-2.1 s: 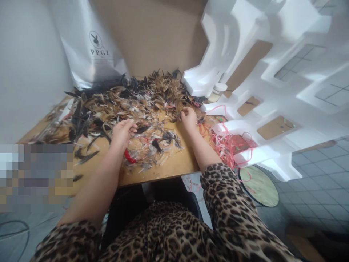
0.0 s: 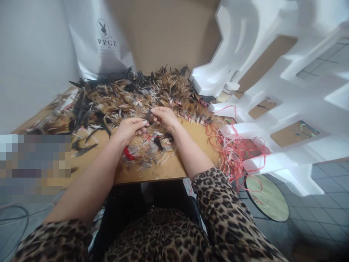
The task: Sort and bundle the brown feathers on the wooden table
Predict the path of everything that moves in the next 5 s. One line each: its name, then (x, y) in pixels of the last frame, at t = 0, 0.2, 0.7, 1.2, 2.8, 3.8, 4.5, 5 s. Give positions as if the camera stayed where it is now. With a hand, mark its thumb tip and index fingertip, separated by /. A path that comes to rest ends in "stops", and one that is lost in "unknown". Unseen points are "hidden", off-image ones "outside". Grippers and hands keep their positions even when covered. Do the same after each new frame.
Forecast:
small bundle of brown feathers: (146, 115) (138, 113) (137, 112) (138, 114) (144, 113) stops
brown feather: hidden hidden (159, 114) (147, 114) (145, 113) hidden hidden hidden
brown feather: hidden hidden hidden hidden hidden hidden (159, 111) (147, 115)
left hand: (148, 123)/(147, 123) (141, 117)/(139, 117) (138, 116)/(134, 115) (140, 119)/(138, 118) (146, 123)/(143, 120) (144, 122)/(143, 123) (145, 123)/(145, 124) (146, 124)/(144, 124)
right hand: (151, 109)/(152, 112) (168, 108)/(168, 111) (162, 116)/(162, 117) (154, 113)/(153, 114) (144, 116)/(146, 119) (178, 117)/(178, 117) (161, 108)/(163, 109) (146, 114)/(148, 115)

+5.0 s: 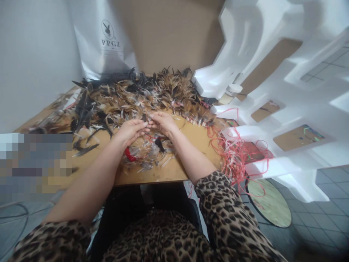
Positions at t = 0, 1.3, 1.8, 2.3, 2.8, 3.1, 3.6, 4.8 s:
brown feather with pale fluff: hidden hidden (161, 109) (147, 114) (146, 113) hidden hidden hidden
right hand: (148, 115)/(150, 116) (180, 119)/(180, 119) (161, 112)/(162, 114) (146, 117)/(147, 119) (147, 117)/(147, 118) (146, 118)/(148, 118) (146, 120)/(149, 121) (171, 117)/(172, 119)

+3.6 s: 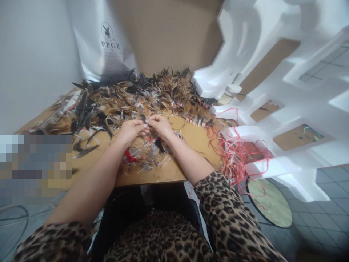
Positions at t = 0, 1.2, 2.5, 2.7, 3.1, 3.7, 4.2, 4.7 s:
brown feather: hidden (172, 112) (146, 114) (145, 114) hidden hidden hidden hidden
left hand: (149, 126)/(148, 126) (145, 122)/(143, 123) (143, 121)/(143, 120) (143, 121)/(144, 121) (147, 123)/(146, 123) (145, 122)/(144, 123) stops
right hand: (146, 121)/(148, 122) (171, 118)/(171, 120) (147, 115)/(146, 118) (146, 116)/(148, 118) (145, 117)/(147, 120) (168, 115)/(166, 114) (167, 117)/(167, 118) (163, 119)/(165, 121)

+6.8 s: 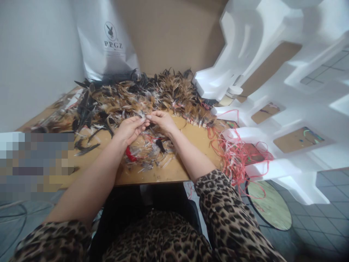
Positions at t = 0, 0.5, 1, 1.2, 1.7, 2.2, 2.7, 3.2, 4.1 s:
slender brown feather: (146, 114) (147, 114) (148, 114) (165, 109) hidden hidden hidden hidden hidden
dark feather with white base: hidden hidden hidden hidden (167, 116) (165, 96) (170, 90) hidden hidden
right hand: (147, 116)/(149, 118) (148, 117)/(150, 119) (149, 117)/(150, 118) (166, 114)/(166, 116) (167, 119)/(166, 120) (162, 114)/(164, 116) (171, 109)/(170, 109) (171, 118)/(171, 120) (181, 116)/(180, 118)

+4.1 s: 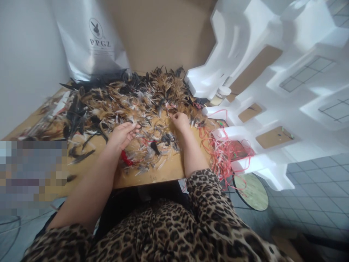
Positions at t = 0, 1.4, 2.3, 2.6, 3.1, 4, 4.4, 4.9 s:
brown feather: (171, 113) (147, 130) (148, 127) (146, 126) (145, 131) (143, 124) hidden hidden
left hand: (137, 125)/(135, 126) (144, 129)/(142, 129) (144, 131)/(144, 133) (140, 128)/(140, 129) (139, 127)/(138, 127) (142, 129)/(142, 129) stops
right hand: (174, 118)/(173, 120) (151, 133)/(152, 134) (150, 125)/(154, 128) (148, 128)/(149, 128) (148, 135)/(145, 133) (143, 127)/(145, 128) (142, 127)/(146, 128) (144, 126)/(148, 129)

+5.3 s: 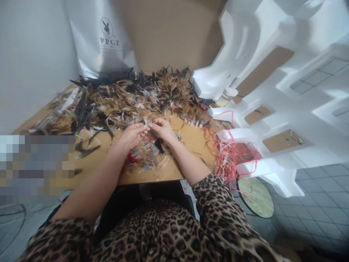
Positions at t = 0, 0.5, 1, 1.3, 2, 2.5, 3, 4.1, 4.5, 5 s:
brown feather: hidden hidden hidden hidden hidden (159, 123) (152, 121) (152, 128) (156, 135) (155, 132)
left hand: (148, 127)/(148, 127) (152, 130)/(151, 131) (148, 126)/(146, 127) (143, 122)/(141, 124) (144, 123)/(141, 125) (145, 123)/(141, 125) (148, 127)/(147, 128) (147, 126)/(146, 127) stops
right hand: (149, 124)/(152, 126) (150, 124)/(153, 126) (163, 119)/(164, 119) (171, 124)/(171, 126) (166, 125)/(166, 127) (159, 126)/(160, 127) (154, 119)/(156, 121) (153, 127)/(154, 127) (161, 139)/(157, 136) (159, 134)/(158, 135)

